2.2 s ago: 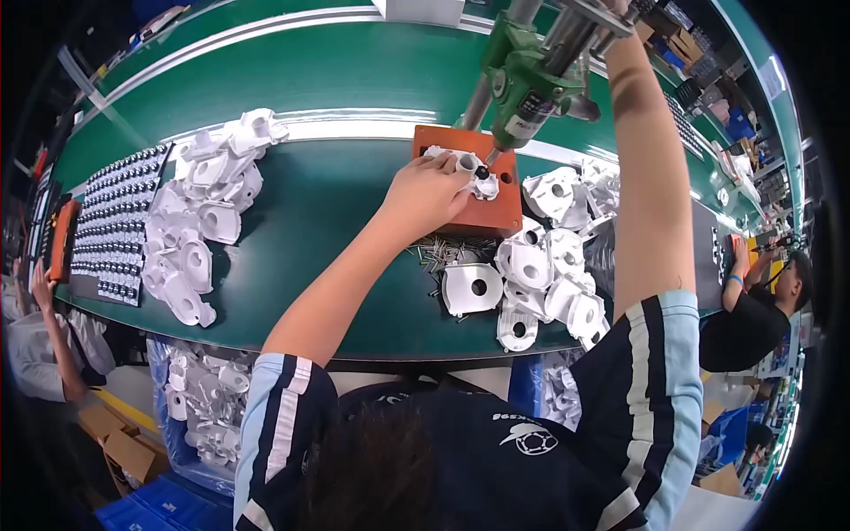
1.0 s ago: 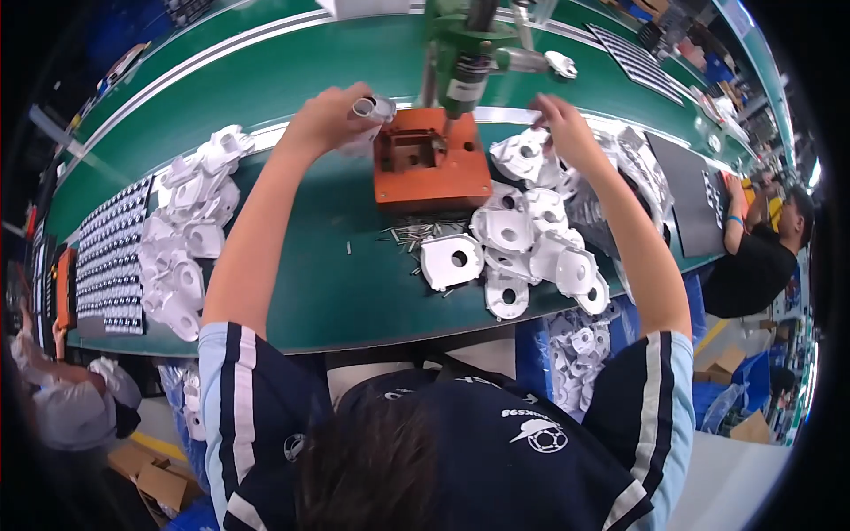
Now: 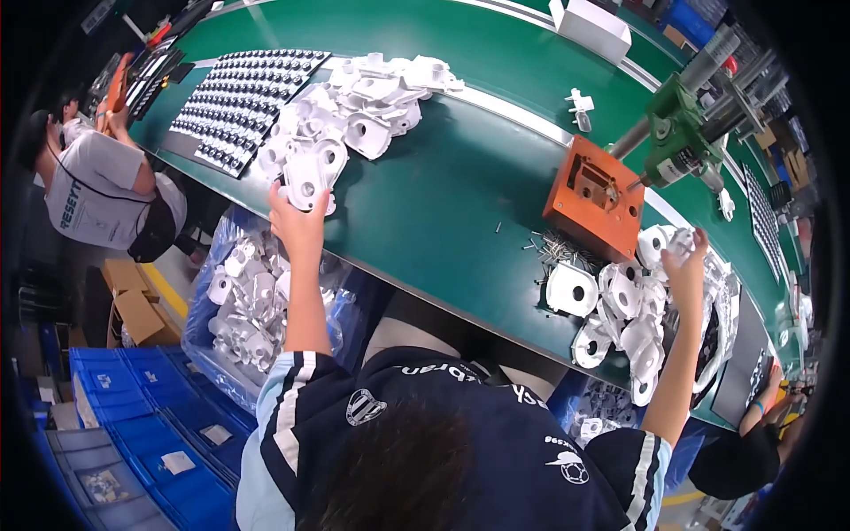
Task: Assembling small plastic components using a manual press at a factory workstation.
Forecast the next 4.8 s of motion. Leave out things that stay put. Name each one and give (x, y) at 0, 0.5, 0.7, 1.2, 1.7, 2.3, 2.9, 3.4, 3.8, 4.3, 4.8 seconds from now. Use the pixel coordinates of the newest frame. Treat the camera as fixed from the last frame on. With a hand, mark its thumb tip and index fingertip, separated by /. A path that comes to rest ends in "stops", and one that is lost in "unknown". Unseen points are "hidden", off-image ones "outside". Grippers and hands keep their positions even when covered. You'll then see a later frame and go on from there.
white plastic housing with socket: (307, 183) (478, 254) (508, 282) (519, 305) (595, 304) (597, 181) (610, 186) (604, 189) (604, 182) stops
white plastic cover plate: (681, 246) (579, 305) (538, 294) (539, 310) (610, 329) hidden hidden hidden hidden hidden hidden
left hand: (318, 193)/(270, 187) (440, 220)/(447, 209) (511, 239)/(518, 237) (522, 265)/(530, 266) (570, 333)/(568, 312) (568, 183)/(569, 179) (582, 193)/(586, 191) (584, 211)/(585, 196) (591, 225)/(595, 191) (581, 200)/(592, 180) (581, 195)/(594, 184)
right hand: (667, 251)/(694, 228) (553, 341)/(590, 292) (524, 330)/(532, 288) (512, 339)/(543, 278) (613, 338)/(621, 300) (698, 350)/(704, 350) (699, 281)/(700, 279) (628, 201)/(626, 199) (616, 193)/(623, 192) (538, 292)/(543, 287) (604, 243)/(603, 235)

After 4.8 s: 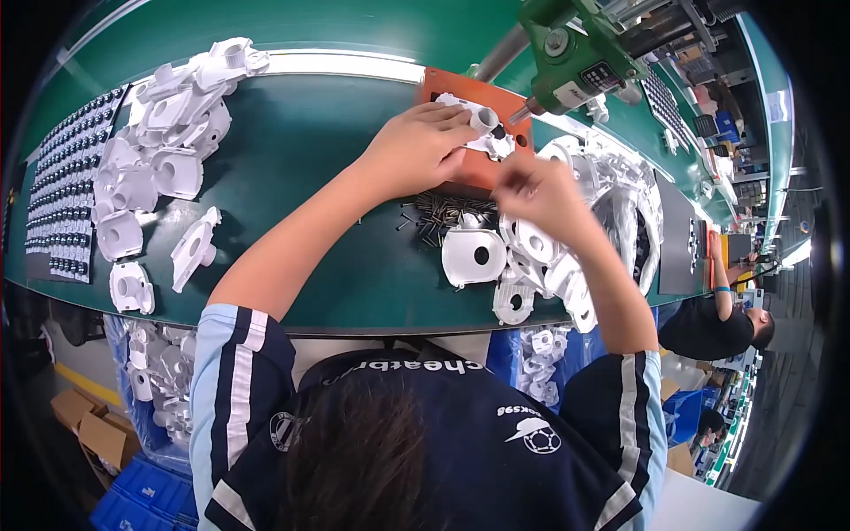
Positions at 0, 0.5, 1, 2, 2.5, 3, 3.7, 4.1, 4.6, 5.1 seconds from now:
metal press lever: (641, 64) (641, 64) (641, 64) (657, 28) (721, 185) (632, 61) stops
white plastic housing with socket: (481, 125) (484, 127) (491, 125) (525, 116) (492, 133) (495, 146) (436, 35) stops
white plastic housing with socket: (195, 248) (195, 248) (195, 248) (195, 248) (195, 248) hidden hidden (205, 241) (404, 270) (410, 277)
white plastic cover plate: (554, 167) (554, 167) (554, 167) (554, 167) (554, 167) (554, 167) (574, 162) (544, 256) (428, 286) (433, 275)
left hand: (458, 147)/(472, 129) (463, 150)/(476, 139) (465, 155)/(476, 139) (483, 183)/(482, 137) (467, 149)/(452, 95) (448, 146)/(459, 117) (339, 107)/(326, 84) (201, 262)/(183, 238) (386, 269)/(403, 255) (404, 316)/(404, 265)
right hand: (502, 198)/(499, 188) (512, 136)/(513, 112) (515, 151)/(512, 133) (692, 129)/(689, 126) (739, 274)/(704, 273) (638, 82)/(623, 67) (579, 161)/(583, 164) (560, 266)/(550, 256) (428, 302)/(416, 291) (434, 293)/(435, 260)

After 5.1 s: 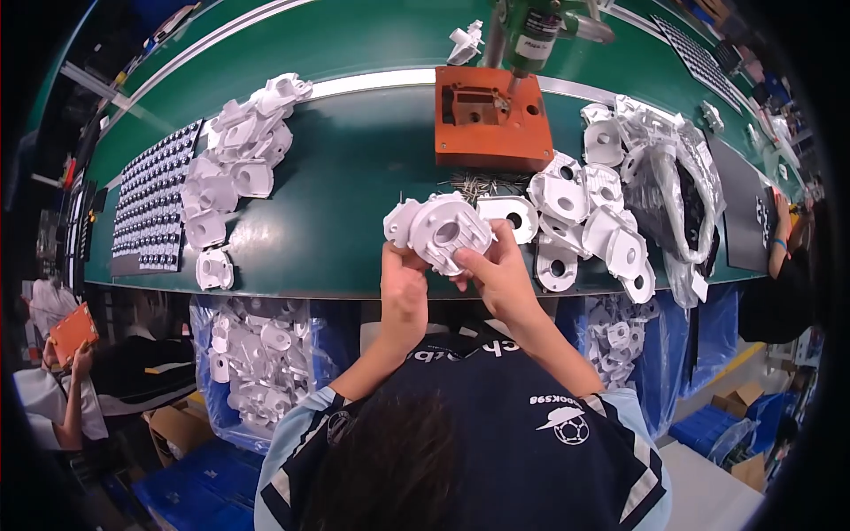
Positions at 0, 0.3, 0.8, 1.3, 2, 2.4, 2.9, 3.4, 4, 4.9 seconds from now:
white plastic housing with socket: (409, 223) (444, 196) (506, 102) (486, 99) (477, 97) (477, 99) (475, 100) (479, 99) stops
white plastic cover plate: (449, 232) (467, 219) hidden hidden hidden hidden hidden hidden hidden hidden
left hand: (413, 262)/(414, 221) (445, 245)/(430, 221) (475, 122)/(477, 114) (475, 123)/(472, 114) (492, 158)/(479, 118) (490, 152)/(481, 119) (464, 128)/(474, 118) stops
right hand: (455, 252)/(459, 226) (473, 248)/(477, 218) (675, 195)/(682, 193) (675, 187)/(679, 191) (618, 122)/(610, 106) (509, 112)/(510, 105) (490, 185)/(490, 178) (468, 202)/(473, 194) (509, 101)/(513, 99) (518, 112)/(514, 99)

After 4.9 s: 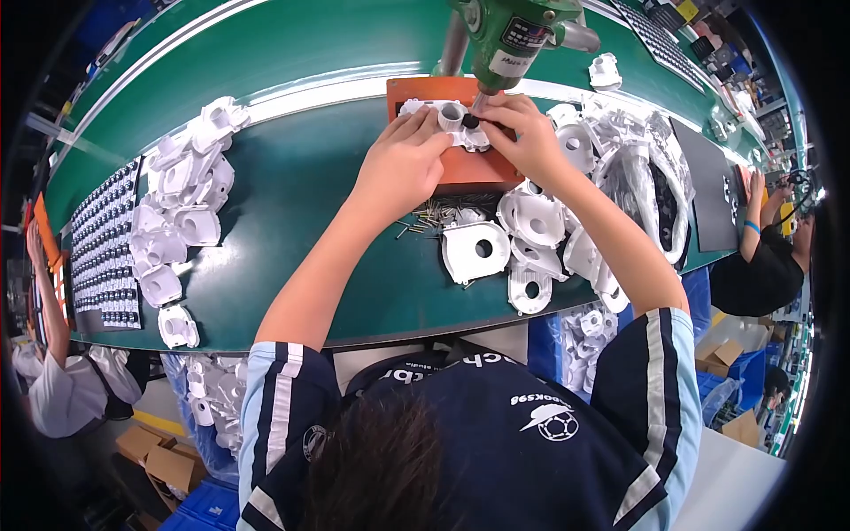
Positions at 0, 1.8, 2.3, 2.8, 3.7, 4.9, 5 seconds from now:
white plastic housing with socket: (450, 119) (359, 73) (316, 37) (316, 37) (316, 37) hidden hidden
white plastic housing with socket: (178, 327) (178, 327) (178, 327) (258, 288) (380, 276) (456, 117) (449, 117)
white plastic cover plate: (574, 146) (574, 146) (584, 139) (405, 264) (402, 278) hidden hidden
left hand: (430, 152)/(441, 138) (366, 80)/(348, 63) (195, 199)/(164, 195) (223, 281)/(225, 255) (355, 256)/(364, 241) (437, 139)/(434, 132) (438, 139)/(434, 132)
right hand: (486, 126)/(481, 110) (597, 37)/(601, 52) (601, 138)/(602, 137) (452, 280)/(436, 225) (404, 316)/(409, 274) (659, 225)/(660, 220) (662, 225)/(662, 220)

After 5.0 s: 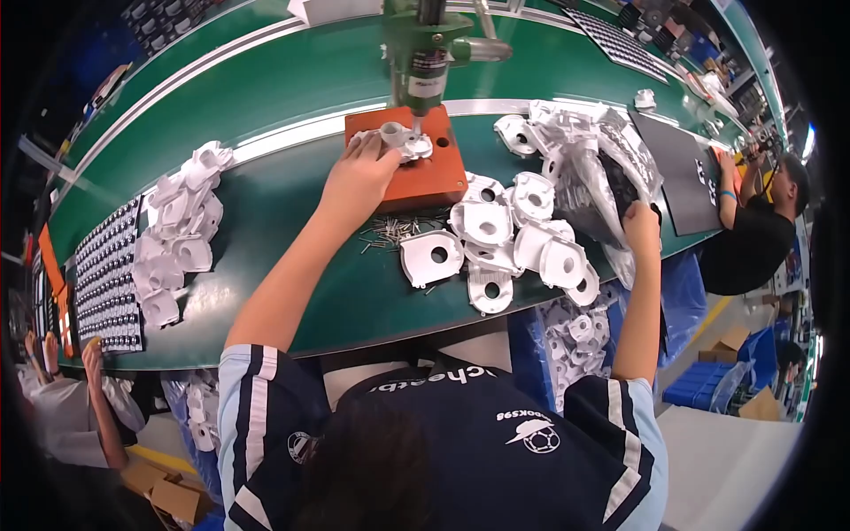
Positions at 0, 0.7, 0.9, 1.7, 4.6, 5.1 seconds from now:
white plastic housing with socket: (394, 141) (401, 144) (394, 146) (395, 146) (399, 143) (333, 93)
left hand: (389, 162)/(386, 156) (416, 200)/(396, 165) (413, 201)/(393, 165) (398, 171)/(395, 157) (392, 152)/(393, 116) (334, 108)/(322, 92)
right hand: (630, 217)/(630, 212) (431, 138)/(428, 135) (425, 138)/(421, 135) (391, 242)/(387, 233) outside (535, 218)/(511, 194)

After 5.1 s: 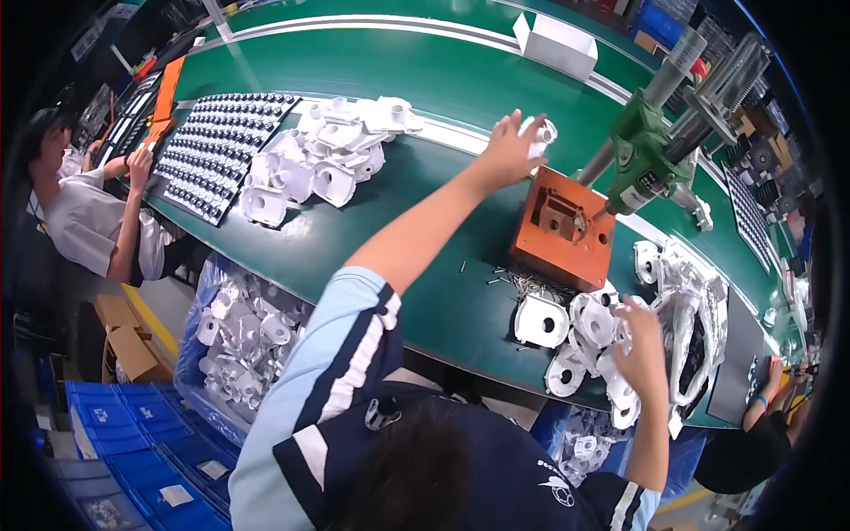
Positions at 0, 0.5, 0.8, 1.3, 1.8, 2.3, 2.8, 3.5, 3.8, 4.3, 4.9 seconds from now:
white plastic housing with socket: (539, 137) (567, 102) (567, 102) (567, 102) (567, 102) hidden hidden hidden hidden hidden hidden
white plastic housing with socket: (263, 206) (267, 203) (296, 202) (394, 214) (448, 243) (503, 316) (508, 327) (598, 326) (585, 230) (580, 216) (576, 221)
white plastic cover plate: (632, 316) (627, 305) (578, 314) (486, 342) (489, 341) (505, 326) (510, 337) (576, 345) hidden hidden hidden
left hand: (532, 149)/(530, 130) (270, 194)/(238, 199) (265, 205)/(252, 203) (365, 215)/(356, 210) (434, 242)/(427, 229) (497, 301)/(496, 292) (507, 336)/(507, 317) (556, 339)/(563, 324) (549, 240)/(559, 228) (559, 227)/(561, 221) (556, 246)/(558, 228)
right hand: (630, 339)/(626, 310) (637, 324)/(637, 304) (594, 323)/(601, 290) (504, 346)/(510, 320) (502, 344)/(512, 311) (516, 325)/(528, 292) (520, 342)/(530, 310) (563, 362)/(568, 343) (684, 361)/(689, 356) (683, 361)/(683, 361) (604, 231)/(602, 232)

